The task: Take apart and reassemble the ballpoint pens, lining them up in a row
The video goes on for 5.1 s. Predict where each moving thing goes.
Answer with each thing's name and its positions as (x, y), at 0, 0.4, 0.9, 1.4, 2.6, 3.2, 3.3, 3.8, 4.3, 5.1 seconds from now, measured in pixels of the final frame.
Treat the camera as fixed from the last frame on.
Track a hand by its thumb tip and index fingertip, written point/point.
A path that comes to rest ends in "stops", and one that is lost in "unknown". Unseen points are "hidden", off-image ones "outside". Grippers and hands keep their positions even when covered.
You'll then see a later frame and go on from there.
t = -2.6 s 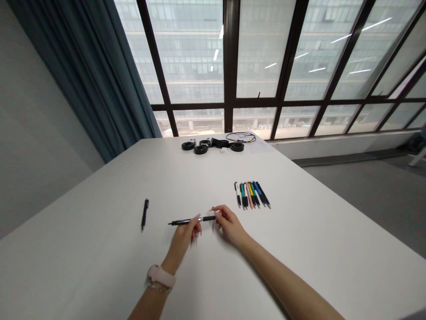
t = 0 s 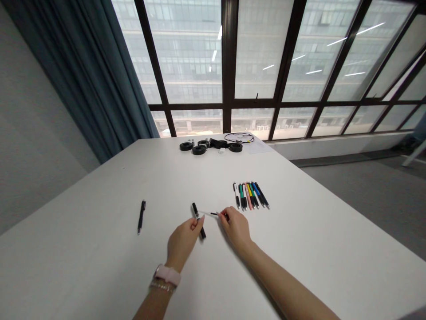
thin ink refill: (208, 213) (207, 220) (197, 218) (200, 222) (205, 218) (207, 219) (207, 220) (202, 221) stops
left hand: (203, 218)/(197, 234) (205, 219)/(199, 233) (204, 219)/(199, 229) (199, 217)/(195, 231) (197, 220)/(192, 231) (200, 220)/(195, 232) (200, 220)/(195, 232) (200, 220)/(195, 231) (199, 220)/(195, 231) (199, 218)/(195, 218)
right hand: (221, 214)/(222, 217) (213, 226)/(213, 226) (210, 235)/(207, 232) (212, 226)/(210, 224) (204, 230)/(202, 227) (212, 220)/(212, 220) (212, 219)/(212, 219) (211, 223)/(211, 221) (209, 226)/(210, 223) (213, 216)/(212, 220)

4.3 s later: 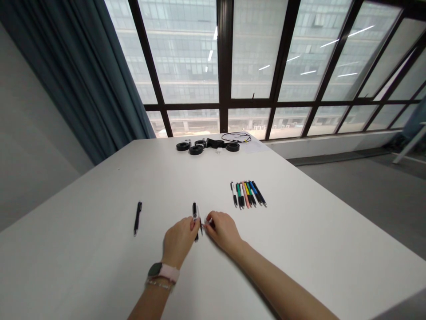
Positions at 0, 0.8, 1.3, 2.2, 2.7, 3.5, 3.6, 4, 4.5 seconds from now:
left hand: (197, 220)/(192, 231) (196, 217)/(193, 218) (198, 218)/(197, 217) (198, 220)/(198, 219) (193, 218)/(192, 217) (185, 219)/(186, 226) (183, 218)/(184, 227) (177, 215)/(177, 225) (172, 216)/(172, 225)
right hand: (207, 225)/(207, 222) (211, 215)/(209, 220) (210, 218)/(209, 218) (210, 220)/(210, 217) (210, 222)/(207, 221) (206, 227)/(205, 223) (207, 224)/(206, 222) (217, 209)/(215, 210) (231, 199)/(235, 210)

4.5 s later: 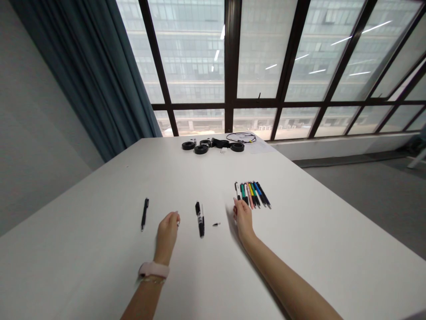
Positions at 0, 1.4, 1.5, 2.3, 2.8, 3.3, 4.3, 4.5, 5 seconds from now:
black and clear pen barrel: (200, 220) (200, 220) (200, 220) (200, 220) (200, 220) (196, 220) (188, 223) (186, 218) (175, 211)
thin ink refill: (203, 220) (203, 220) (203, 220) (203, 220) (203, 220) (203, 220) (203, 220) (205, 211) (195, 215)
left hand: (177, 214)/(176, 222) (177, 214)/(177, 223) (177, 214)/(177, 223) (179, 214)/(179, 224) (196, 217)/(192, 227) (195, 220)/(193, 227) (188, 221)/(187, 230) (188, 216)/(186, 224) (178, 210)/(179, 213)
right hand: (235, 199)/(239, 211) (233, 200)/(237, 211) (234, 200)/(238, 211) (233, 200)/(237, 211) (232, 200)/(236, 212) (229, 202)/(230, 211) (199, 229)/(200, 215) (200, 227)/(200, 213) (205, 225)/(198, 214)

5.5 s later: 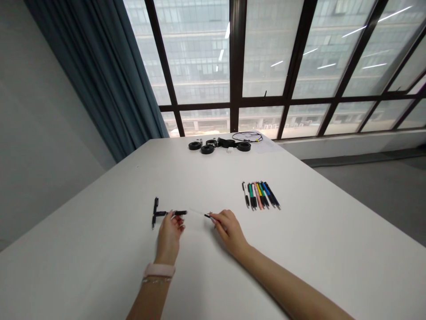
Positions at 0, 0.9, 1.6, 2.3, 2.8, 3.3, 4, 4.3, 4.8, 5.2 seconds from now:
black and clear pen barrel: (170, 213) (192, 212) (187, 214) (185, 214) (186, 214) (186, 214) (187, 214) (188, 214) stops
thin ink refill: (202, 214) (207, 216) (205, 208) (204, 208) (204, 208) (205, 207) (206, 208) (207, 207) (209, 209) (211, 209)
small pen tip cone: (221, 222) (221, 222) (221, 222) (221, 222) (217, 216) (220, 209) (225, 204) (223, 204) stops
left hand: (174, 212)/(176, 213) (197, 211)/(197, 214) (188, 211)/(191, 212) (187, 211)/(190, 212) (187, 212)/(190, 213) (188, 212)/(192, 213) (190, 212)/(193, 212) (190, 211)/(194, 212) (194, 208)/(198, 209) (195, 210)/(199, 211)
right hand: (215, 221)/(208, 217) (214, 217)/(211, 212) (224, 209)/(222, 204) (216, 220)/(222, 217) (219, 216)/(221, 219) (223, 209)/(222, 213) (226, 203)/(225, 207) (224, 202)/(223, 207) stops

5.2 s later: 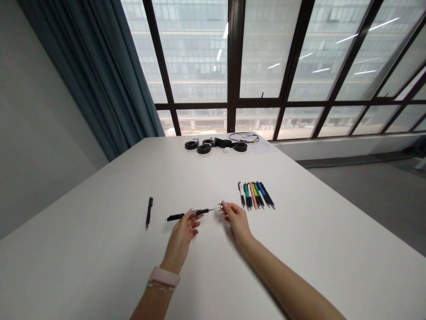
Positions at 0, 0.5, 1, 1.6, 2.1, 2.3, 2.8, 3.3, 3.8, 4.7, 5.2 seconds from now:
black and clear pen barrel: (188, 214) (188, 214) (193, 215) (196, 217) (197, 218) (198, 217) (195, 216) (194, 216) stops
left hand: (193, 211)/(196, 212) (193, 209)/(197, 211) (198, 212)/(204, 212) (201, 213)/(206, 212) (202, 214)/(208, 214) (202, 214)/(208, 214) (201, 213)/(206, 213) (200, 212)/(205, 213) (200, 212)/(204, 212) (200, 213)/(205, 213) (198, 212)/(202, 212)
right hand: (224, 203)/(220, 205) (222, 204)/(219, 207) (218, 207)/(216, 212) (218, 206)/(219, 215) (219, 205)/(221, 223) (222, 204)/(219, 225) (219, 205)/(221, 222) (221, 205)/(220, 224) (218, 207)/(220, 216) (221, 205)/(219, 224) (217, 209)/(218, 216)

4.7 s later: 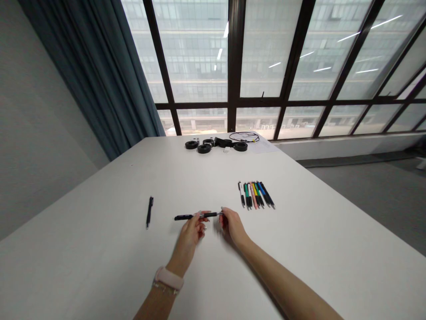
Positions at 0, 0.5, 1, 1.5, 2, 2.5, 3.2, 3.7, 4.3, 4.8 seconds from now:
left hand: (202, 212)/(207, 213) (200, 212)/(204, 211) (204, 213)/(209, 213) (203, 212)/(209, 212) (203, 213)/(208, 214) (180, 210)/(211, 211) (195, 211)/(205, 211) (200, 213)/(210, 213) (175, 212)/(201, 213) (178, 212)/(199, 214)

